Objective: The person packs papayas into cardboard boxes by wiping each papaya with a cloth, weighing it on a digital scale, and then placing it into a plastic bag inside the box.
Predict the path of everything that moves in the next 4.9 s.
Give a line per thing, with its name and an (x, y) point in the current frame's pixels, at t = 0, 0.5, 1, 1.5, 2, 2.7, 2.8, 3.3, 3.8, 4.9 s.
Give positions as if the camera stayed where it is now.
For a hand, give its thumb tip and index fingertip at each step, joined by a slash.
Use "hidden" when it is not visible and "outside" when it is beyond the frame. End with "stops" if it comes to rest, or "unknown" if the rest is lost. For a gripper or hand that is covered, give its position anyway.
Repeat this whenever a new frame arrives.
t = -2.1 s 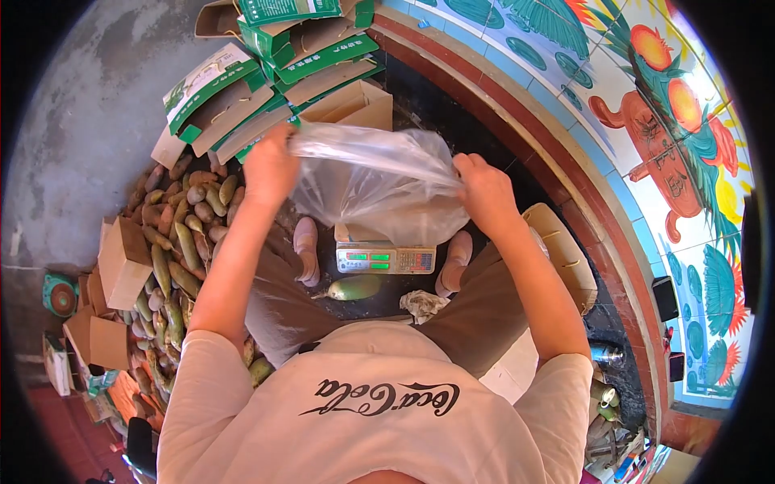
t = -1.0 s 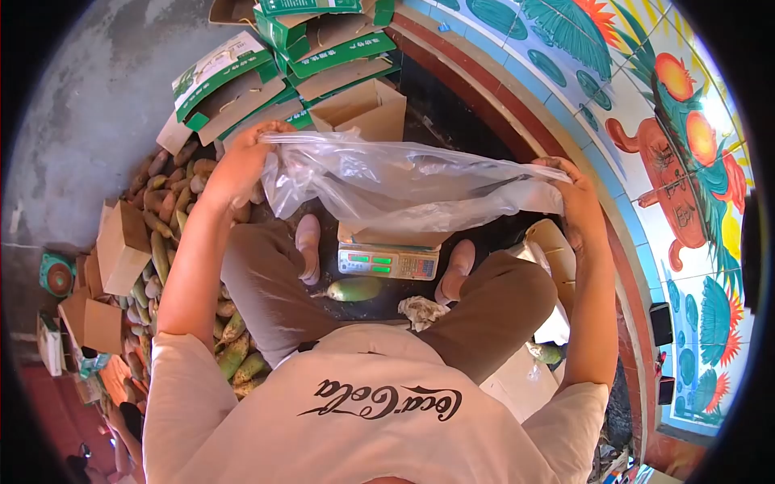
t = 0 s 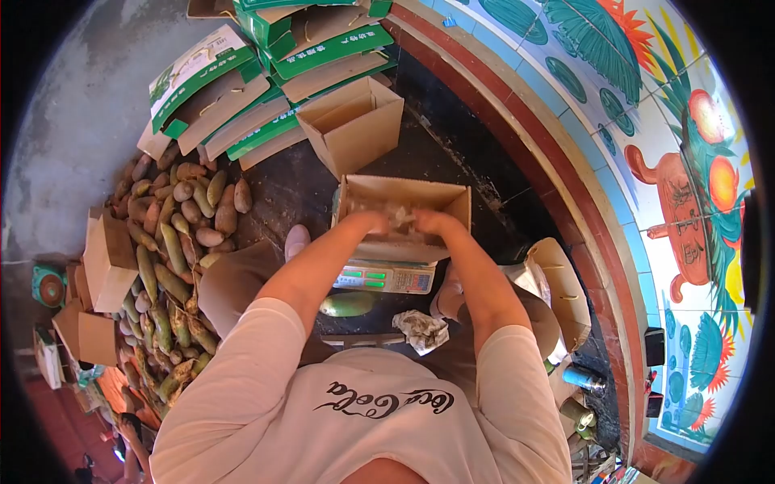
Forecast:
open brown cardboard box: (402, 215) (402, 215) (402, 215) (402, 215) (402, 215) (402, 215) (402, 215) (402, 215) (402, 215) (404, 234)
left hand: (385, 233)/(382, 226) (371, 211)/(370, 203) (326, 173)/(328, 178) (337, 184)/(343, 186) (309, 182)/(304, 180) (358, 258)/(363, 251) (352, 268)/(356, 263) (337, 275)/(342, 270) (323, 230)/(326, 237) (340, 233)/(338, 209)
right hand: (413, 226)/(408, 221) (444, 219)/(444, 203) (477, 196)/(474, 201) (475, 197)/(471, 203) (486, 206)/(494, 200) (438, 236)/(435, 227) (442, 230)/(437, 224) (470, 280)/(466, 274) (471, 282)/(462, 270) (412, 242)/(410, 243)

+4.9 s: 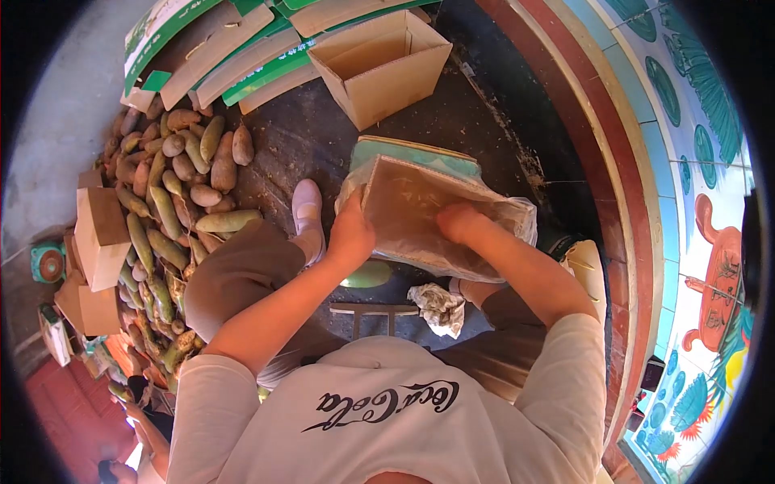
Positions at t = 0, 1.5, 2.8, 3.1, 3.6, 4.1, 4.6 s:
clear plastic bag: (436, 218) (434, 215) (402, 224) (402, 224) (402, 224) (424, 205) (415, 194)
open brown cardboard box: (438, 218) (439, 217) (417, 246) (417, 246) (417, 246) (432, 209) (423, 197)
short green papaya-like vegetable with long root: (368, 275) (368, 275) (454, 319) (461, 306) (437, 256) (397, 196) hidden
left hand: (362, 218)/(361, 185) (377, 215)/(361, 186) (281, 258)/(344, 241) (445, 368)/(437, 285) (398, 267)/(389, 225) (379, 260)/(390, 250) (394, 261)/(401, 239)
right hand: (447, 229)/(444, 227) (418, 273)/(429, 263) (446, 355)/(481, 293) (461, 367)/(489, 300) (458, 302)/(457, 237) (409, 216)/(404, 173) (411, 208)/(405, 174)

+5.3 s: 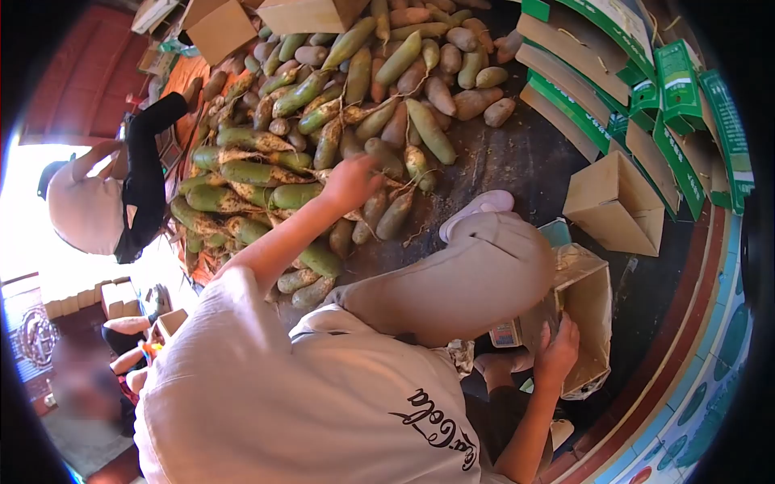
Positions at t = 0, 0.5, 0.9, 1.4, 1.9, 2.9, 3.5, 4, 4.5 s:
plump green papaya-like vegetable: (300, 196) (300, 196) (308, 194) (316, 200) (496, 138) (555, 364) (500, 359) (496, 341) (496, 328)
left hand: (380, 179)/(376, 164) (281, 210)/(273, 190) (293, 203)/(296, 185) (313, 206)/(317, 201) (445, 75)/(471, 94) (574, 291)/(573, 293) (499, 298)/(499, 294) (445, 283)/(493, 260) (444, 309)/(454, 286)
right hand: (549, 325)/(565, 313) (543, 325)/(563, 308) (543, 322)/(562, 306) (575, 285)/(598, 265) (536, 187)/(556, 127) (521, 393)/(558, 349) (509, 371)/(486, 349) (487, 331)/(472, 328) (457, 362)/(467, 354)

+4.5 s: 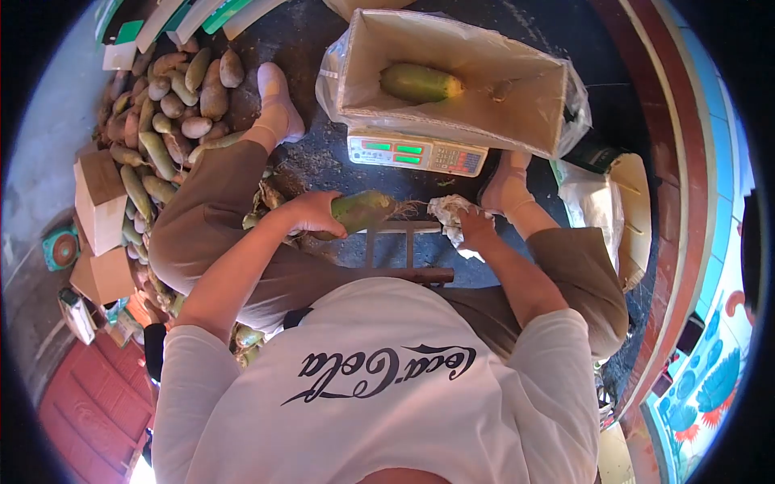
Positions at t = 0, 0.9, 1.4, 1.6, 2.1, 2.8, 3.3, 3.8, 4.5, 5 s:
clear plastic bag: (454, 85) (454, 85) (454, 85) (454, 85) (454, 85) (454, 85) (454, 85) (436, 93) (443, 91) (452, 80)
plump green papaya-like vegetable: (354, 213) (346, 230) (335, 229) (350, 236) (361, 229) (396, 218) (595, 157) (457, 66) (411, 115) hidden
dirty white cloth: (453, 219) (387, 218) (358, 216) (398, 232) (458, 185) stops
left hand: (341, 238)/(340, 205) (347, 240)/(354, 225) (341, 248)/(347, 222) (340, 256)/(348, 219) (354, 241)/(356, 209) (333, 222)/(333, 207) (439, 234)/(448, 184) (413, 152)/(413, 122) (412, 157)/(415, 148) (159, 212)/(143, 189)
right hand: (460, 230)/(461, 213) (394, 195)/(393, 188) (365, 209)/(369, 201) (409, 204)/(413, 198) (391, 249)/(381, 200) (400, 239)/(401, 204) (601, 244)/(547, 133) (490, 105)/(494, 41) (433, 129)/(428, 104) (406, 107)/(416, 101)

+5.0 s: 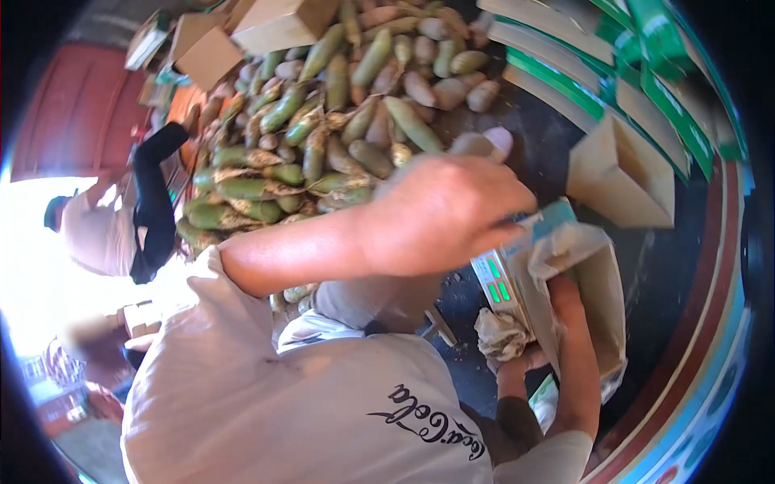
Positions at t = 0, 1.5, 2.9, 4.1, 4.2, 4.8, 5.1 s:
long green papaya-like vegetable: hidden (308, 259) (483, 48) (620, 282) (613, 287) (606, 330) (613, 270)
left hand: (504, 231)/(522, 207) (249, 248)/(236, 261) (433, 25)/(479, 14) (645, 228)/(644, 227) (636, 233)/(638, 233) (525, 62)/(515, 46) (501, 146)/(526, 109)
right hand: (543, 281)/(548, 283) (578, 327)/(587, 326) (537, 140)/(556, 30) (610, 413)/(647, 346) (606, 412)/(640, 347) (581, 422)/(612, 358) (578, 383)/(610, 312)

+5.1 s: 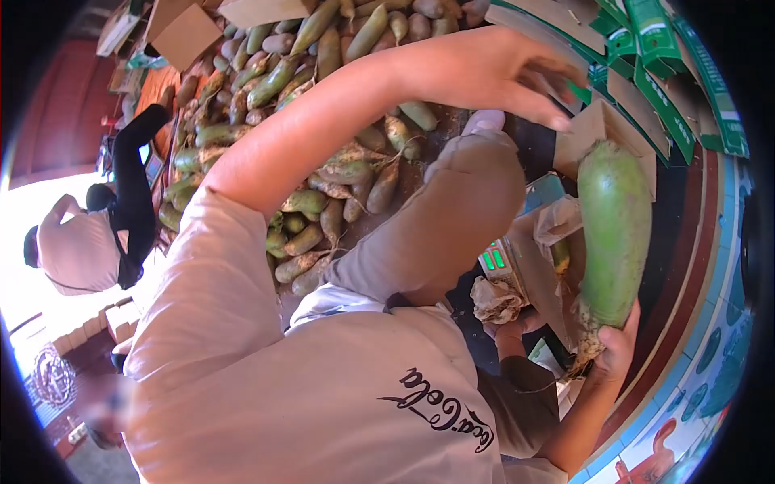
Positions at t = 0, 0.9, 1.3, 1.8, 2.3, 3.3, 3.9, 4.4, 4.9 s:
clear plastic bag: (547, 260) (547, 260) (582, 270) (580, 274) (577, 264) stops
open brown cardboard box: (547, 272) (547, 272) (582, 276) (576, 278) stops
long green papaya-like vegetable: (612, 236) (618, 285) (571, 276) (544, 261) (595, 295) (281, 129) (362, 171) (342, 86) (347, 80)
left hand: (565, 129)/(573, 99) (585, 159)/(596, 157) (552, 277)/(570, 269) (541, 265)/(543, 270) (568, 298)/(576, 273) (282, 115)/(295, 122) (351, 191)/(336, 169) (315, 99)/(326, 71) (316, 96)/(327, 70)
right hand: (602, 328)/(616, 270) (623, 364)/(640, 313) (589, 318)/(607, 287) (561, 271)/(576, 257) (612, 334)/(611, 316) (566, 264)/(575, 245) (547, 258)/(557, 244) (542, 257)/(550, 242) (537, 259)/(544, 244)

